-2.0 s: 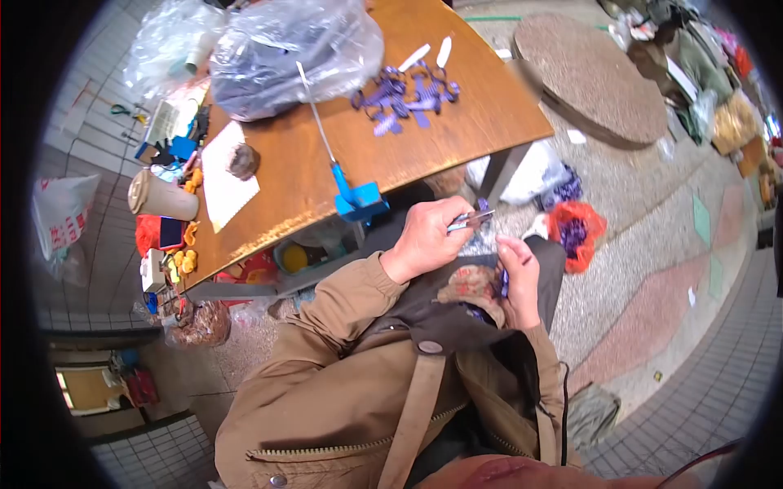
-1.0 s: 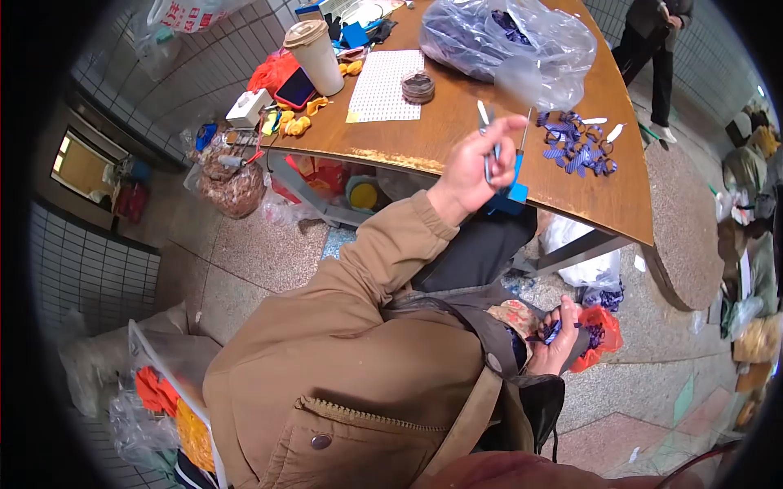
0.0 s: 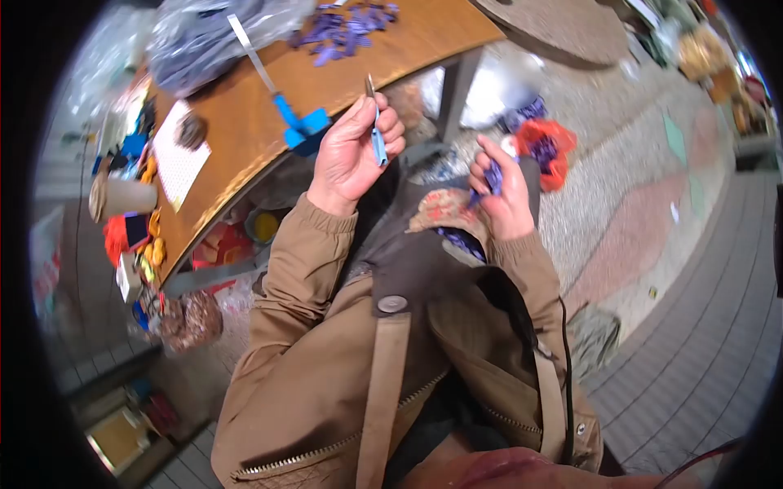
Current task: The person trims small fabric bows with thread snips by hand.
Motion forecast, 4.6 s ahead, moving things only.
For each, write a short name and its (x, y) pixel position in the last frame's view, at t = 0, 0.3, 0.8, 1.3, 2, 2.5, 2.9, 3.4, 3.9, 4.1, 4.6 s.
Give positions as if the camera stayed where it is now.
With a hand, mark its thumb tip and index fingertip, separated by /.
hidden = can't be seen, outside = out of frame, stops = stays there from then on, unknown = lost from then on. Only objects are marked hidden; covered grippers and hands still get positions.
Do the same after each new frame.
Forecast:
light blue thread snips: (376, 122) (429, 141) (455, 152) (419, 134) (431, 141) (437, 148) (434, 139) (457, 146) (460, 148) (461, 149) (452, 140)
small purple striped fabric bow: hidden hidden hidden (456, 156) (449, 165) (458, 151) (454, 157) (470, 150) (467, 151) (466, 151) (475, 149)
bunch of purple striped fabric bows: (491, 180) (485, 171) (478, 174) (494, 179) (478, 192) (475, 197) (481, 194) (489, 189) stops
left hand: (368, 98)/(399, 91) (452, 152)/(456, 149) (468, 165)/(463, 169) (435, 142)/(435, 143) (449, 155)/(451, 155) (450, 146)/(448, 144) (447, 146)/(446, 151) (450, 153)/(449, 144) (452, 153)/(455, 146) (454, 155)/(456, 149) (443, 149)/(448, 144)
right hand: (490, 143)/(480, 138) (492, 139)/(484, 135) (490, 139)/(481, 136) (493, 146)/(486, 143) (462, 161)/(461, 154) (464, 163)/(464, 161) (462, 168)/(461, 167) (479, 158)/(478, 156) (474, 159)/(474, 154) (472, 159)/(473, 154) (482, 152)/(480, 155)

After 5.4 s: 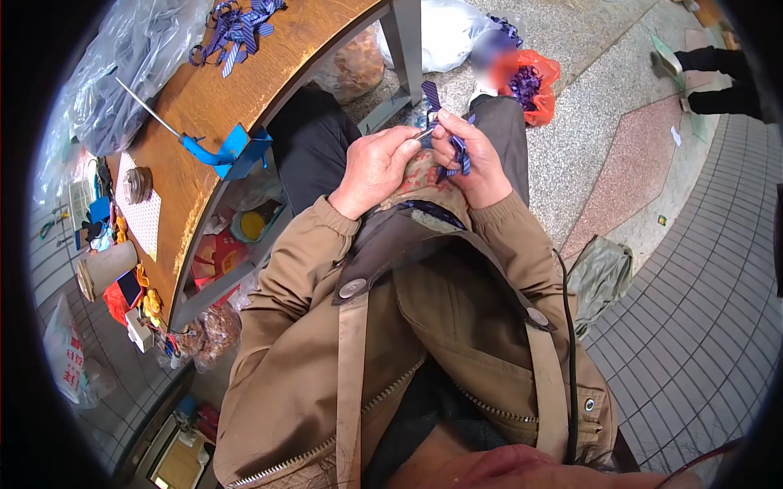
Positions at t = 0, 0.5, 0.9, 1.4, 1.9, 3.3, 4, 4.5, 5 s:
light blue thread snips: (422, 134) (410, 130) (415, 132) (416, 135) (365, 112) (381, 110) (384, 130) (407, 145) (399, 128)
small purple striped fabric bow: (432, 101) (441, 102) (435, 104) (430, 105) (415, 127) (416, 113) (400, 127) (421, 141) (417, 130)
bunch of purple striped fabric bows: (460, 155) (461, 155) (457, 155) (452, 155) (433, 166) (433, 157) (430, 173) (438, 172) (452, 173)
left hand: (413, 146)/(417, 134) (402, 141)/(405, 134) (407, 145)/(406, 135) (404, 143)/(405, 135) (377, 113)/(376, 106) (404, 126)/(404, 121) (381, 136)/(391, 118) (401, 147)/(409, 131) (397, 140)/(392, 128)
right hand: (446, 115)/(439, 126) (450, 115)/(443, 123) (447, 117)/(438, 124) (442, 117)/(438, 123) (421, 137)/(422, 135) (417, 121)/(416, 121) (409, 137)/(406, 132) (423, 134)/(418, 132) (432, 135)/(431, 131)

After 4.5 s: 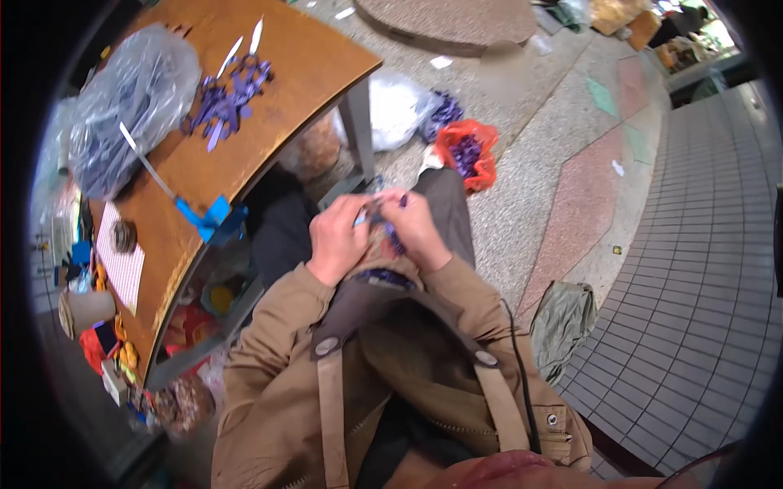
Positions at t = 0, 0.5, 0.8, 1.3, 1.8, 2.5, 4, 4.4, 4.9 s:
light blue thread snips: (366, 214) (359, 200) (360, 202) (362, 203) (363, 204) (344, 209) (248, 158) (336, 194) (385, 214)
bunch of purple striped fabric bows: (393, 237) (405, 236) (403, 236) (405, 239) (402, 240) (417, 226) (419, 219) (411, 205) (405, 205)
left hand: (361, 216)/(367, 201) (357, 210)/(353, 200) (359, 211)/(355, 200) (359, 213)/(356, 202) (358, 211)/(355, 205) (359, 214)/(359, 215) (253, 150)/(255, 136) (357, 195)/(362, 189) (401, 228)/(394, 230)
right hand: (379, 204)/(374, 203) (386, 205)/(385, 201) (384, 206)/(383, 201) (384, 210)/(382, 206) (384, 209)/(381, 205) (406, 193)/(403, 188) (406, 184)/(403, 188) (410, 168)/(404, 169) (417, 172)/(408, 173)

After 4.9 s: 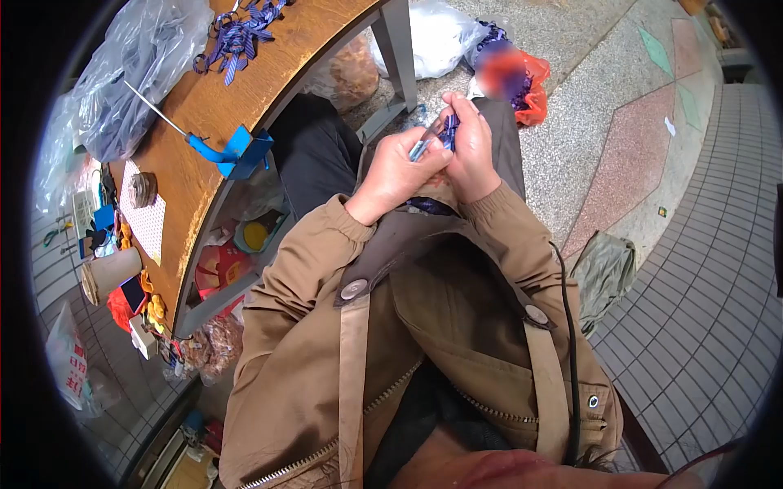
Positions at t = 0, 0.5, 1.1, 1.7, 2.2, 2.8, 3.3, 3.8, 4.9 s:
light blue thread snips: (426, 139) (390, 136) (386, 128) (391, 133) (398, 127) (392, 129) (372, 125) (383, 126) (411, 130)
small purple striped fabric bow: hidden (420, 144) (412, 136) (430, 129) (421, 150) (413, 155) (422, 144) stops
bunch of purple striped fabric bows: (449, 131) (450, 166) (445, 169) (448, 165) (436, 168) (432, 170) (446, 172) stops
left hand: (444, 155)/(436, 157) (406, 142)/(407, 147) (405, 137)/(407, 145) (405, 133)/(406, 134) (412, 134)/(411, 136) (402, 135)/(394, 144) (397, 127)/(396, 134) (399, 130)/(403, 133) (404, 141)/(409, 134)
right hand: (461, 94)/(451, 95) (430, 128)/(416, 125) (422, 132)/(416, 130) (434, 125)/(429, 127) (420, 137)/(416, 142) (412, 147)/(411, 147) (427, 144)/(425, 142) (426, 136)/(425, 131) (425, 134)/(426, 130)

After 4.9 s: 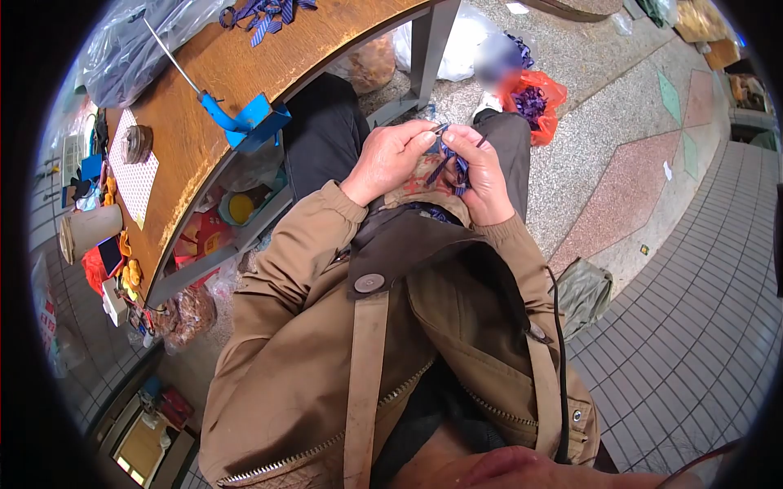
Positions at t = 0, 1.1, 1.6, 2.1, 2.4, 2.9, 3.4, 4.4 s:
light blue thread snips: (434, 130) (428, 126) (430, 132) (426, 126) (412, 129) (427, 141) (413, 124) (407, 127)
small purple striped fabric bow: (444, 144) (443, 131) (456, 148) (466, 144) (457, 131) (450, 138) (419, 146) (434, 134)

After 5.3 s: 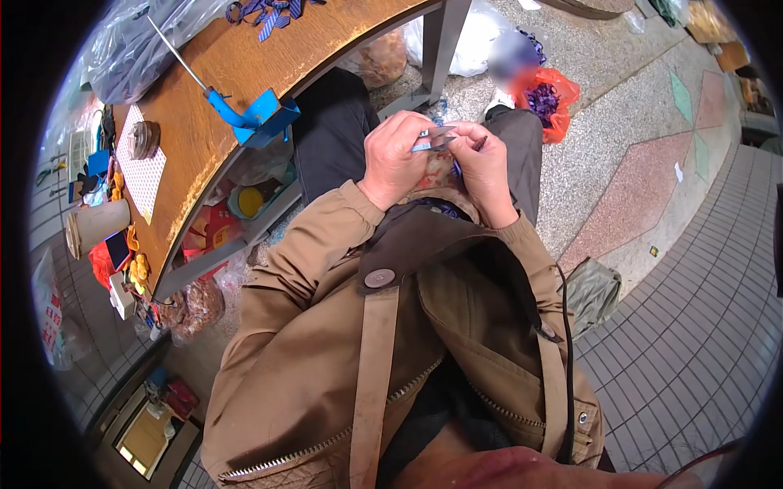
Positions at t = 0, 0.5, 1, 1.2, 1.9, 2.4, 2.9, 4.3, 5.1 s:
light blue thread snips: (432, 141) (423, 124) (429, 130) (429, 130) (431, 130) (430, 130) (416, 133) (263, 46) hidden
small purple striped fabric bow: (442, 134) (448, 122) (447, 127) (447, 129) (447, 134) (444, 134) (443, 129) (273, 11) hidden
bunch of purple striped fabric bows: (458, 170) (467, 166) (466, 170) (466, 172) (465, 175) (464, 175) (462, 173) (477, 162) (479, 174)
left hand: (427, 133)/(429, 126) (430, 134)/(426, 123) (432, 137)/(426, 123) (430, 139)/(425, 125) (432, 139)/(428, 124) (429, 138)/(429, 128) (432, 139)/(431, 137) (274, 35)/(267, 23) (107, 387)/(129, 432)

